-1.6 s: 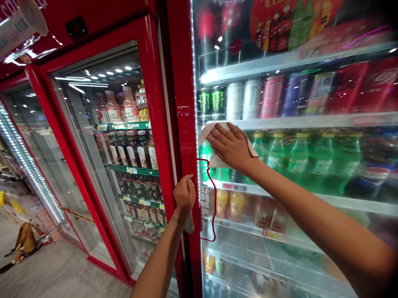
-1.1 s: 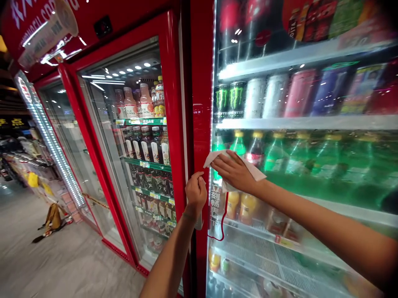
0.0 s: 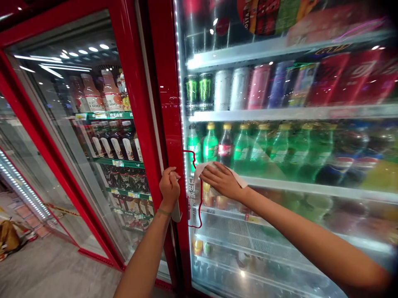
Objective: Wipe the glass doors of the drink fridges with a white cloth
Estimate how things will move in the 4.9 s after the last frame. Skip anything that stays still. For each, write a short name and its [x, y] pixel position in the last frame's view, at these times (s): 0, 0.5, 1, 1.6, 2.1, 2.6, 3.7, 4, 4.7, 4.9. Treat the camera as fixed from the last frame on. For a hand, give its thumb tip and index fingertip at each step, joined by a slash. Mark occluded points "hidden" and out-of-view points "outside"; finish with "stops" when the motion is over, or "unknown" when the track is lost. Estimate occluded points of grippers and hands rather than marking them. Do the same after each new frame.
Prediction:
white cloth: [218, 176] [244, 169] [279, 173] [315, 185] [347, 183] [366, 172] outside outside outside outside
left hand: [171, 173]/[174, 168] [175, 172]/[178, 168] [222, 176]/[227, 167] [268, 180]/[275, 166] [277, 179]/[272, 164] [278, 179]/[274, 164] [372, 191]/[370, 172] outside outside/[395, 176] outside/[394, 181]
right hand: [211, 177]/[197, 176] [237, 177]/[227, 169] [265, 180]/[255, 170] [302, 189]/[291, 180] [332, 189]/[320, 180] [341, 180]/[333, 168] outside outside outside outside

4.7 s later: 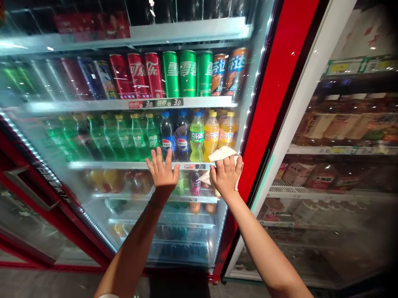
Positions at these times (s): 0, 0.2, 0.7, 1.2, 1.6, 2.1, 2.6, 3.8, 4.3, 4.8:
white cloth: [221, 165] [219, 175] [219, 182] [218, 183] [218, 178] [192, 179] [172, 179] [145, 179] [145, 177] [122, 173]
left hand: [177, 164]/[169, 151] [177, 167]/[170, 154] [178, 179]/[172, 167] [171, 184]/[172, 175] [166, 184]/[168, 176] [157, 183]/[155, 175] [137, 183]/[133, 172] [108, 184]/[106, 173] [96, 186]/[87, 175] [84, 184]/[83, 173]
right hand: [212, 169]/[213, 161] [212, 178]/[212, 172] [210, 183]/[210, 178] [212, 182]/[215, 174] [210, 180]/[214, 172] [187, 180]/[189, 174] [167, 184]/[165, 179] [139, 185]/[137, 178] [138, 182]/[136, 175] [116, 178]/[113, 171]

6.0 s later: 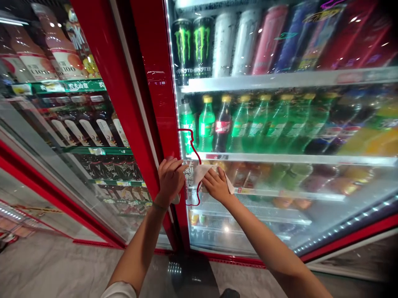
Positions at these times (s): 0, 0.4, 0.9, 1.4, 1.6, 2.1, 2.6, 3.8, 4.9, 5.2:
white cloth: [210, 176] [205, 184] [204, 175] [204, 183] [206, 197] [212, 192] [232, 176] [254, 177] [259, 172] [279, 174]
left hand: [181, 170]/[188, 166] [175, 167]/[182, 162] [176, 165]/[181, 161] [182, 163]/[186, 158] [182, 162]/[187, 156] [180, 157]/[186, 153] [179, 158]/[185, 154] [179, 158]/[184, 154] [186, 159]/[188, 154] [248, 168]/[262, 161]
right hand: [204, 177]/[199, 175] [198, 185]/[190, 184] [200, 179]/[190, 177] [198, 186]/[192, 183] [198, 196]/[192, 197] [207, 193]/[200, 191] [226, 181]/[219, 177] [247, 179]/[244, 176] [252, 173]/[249, 168] [272, 177]/[268, 171]

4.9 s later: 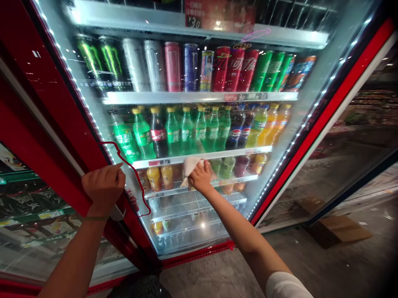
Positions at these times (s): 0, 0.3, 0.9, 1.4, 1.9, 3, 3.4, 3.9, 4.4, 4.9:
white cloth: [195, 170] [209, 169] [220, 164] [175, 173] [193, 165] [224, 167] [247, 158] [251, 164] [283, 158] [242, 176]
left hand: [119, 172]/[122, 166] [180, 170]/[188, 162] [181, 170]/[189, 163] [137, 174]/[141, 167] [140, 176]/[148, 170] [193, 171]/[200, 160] [207, 170]/[213, 161] [237, 170]/[241, 159] [232, 169]/[235, 158] [217, 184]/[221, 174]
right hand: [191, 172]/[188, 168] [205, 172]/[202, 168] [210, 168]/[209, 160] [173, 176]/[169, 172] [185, 168]/[187, 160] [217, 171]/[214, 166] [235, 163]/[235, 156] [250, 167]/[246, 165] [273, 162]/[270, 157] [238, 178]/[236, 177]

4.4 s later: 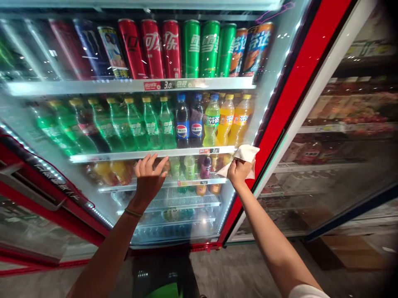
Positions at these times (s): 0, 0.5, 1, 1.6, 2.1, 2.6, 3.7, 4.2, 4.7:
white cloth: [243, 161] [196, 178] [181, 176] [141, 177] [115, 187] [95, 179] [98, 186] [132, 187] [151, 177]
left hand: [166, 170]/[167, 158] [155, 185]/[157, 175] [137, 186]/[137, 177] [106, 191]/[105, 181] [85, 193]/[80, 183] [62, 204]/[62, 191] [49, 224]/[57, 214] [85, 210]/[91, 202] [127, 190]/[128, 179]
right hand: [231, 165]/[230, 159] [191, 180]/[190, 179] [173, 180]/[169, 177] [137, 182]/[131, 180] [110, 190]/[100, 190] [89, 188]/[78, 188] [94, 194]/[80, 193] [130, 193]/[124, 190] [144, 186]/[142, 180]

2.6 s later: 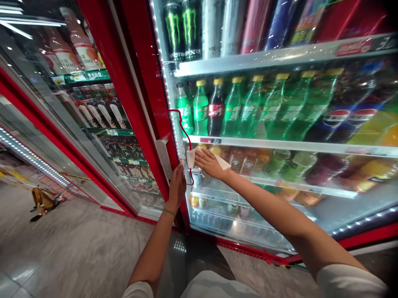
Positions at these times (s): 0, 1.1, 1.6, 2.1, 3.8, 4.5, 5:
white cloth: [205, 160] [202, 166] [239, 175] [268, 170] hidden hidden [346, 198]
left hand: [184, 176]/[184, 165] [178, 190]/[182, 183] [204, 187]/[208, 180] [241, 177]/[246, 166] [291, 181]/[284, 163] [297, 182]/[297, 164] [266, 186]/[272, 176]
right hand: [200, 166]/[191, 164] [199, 173]/[189, 169] [238, 181]/[230, 176] [260, 177]/[252, 170] unknown

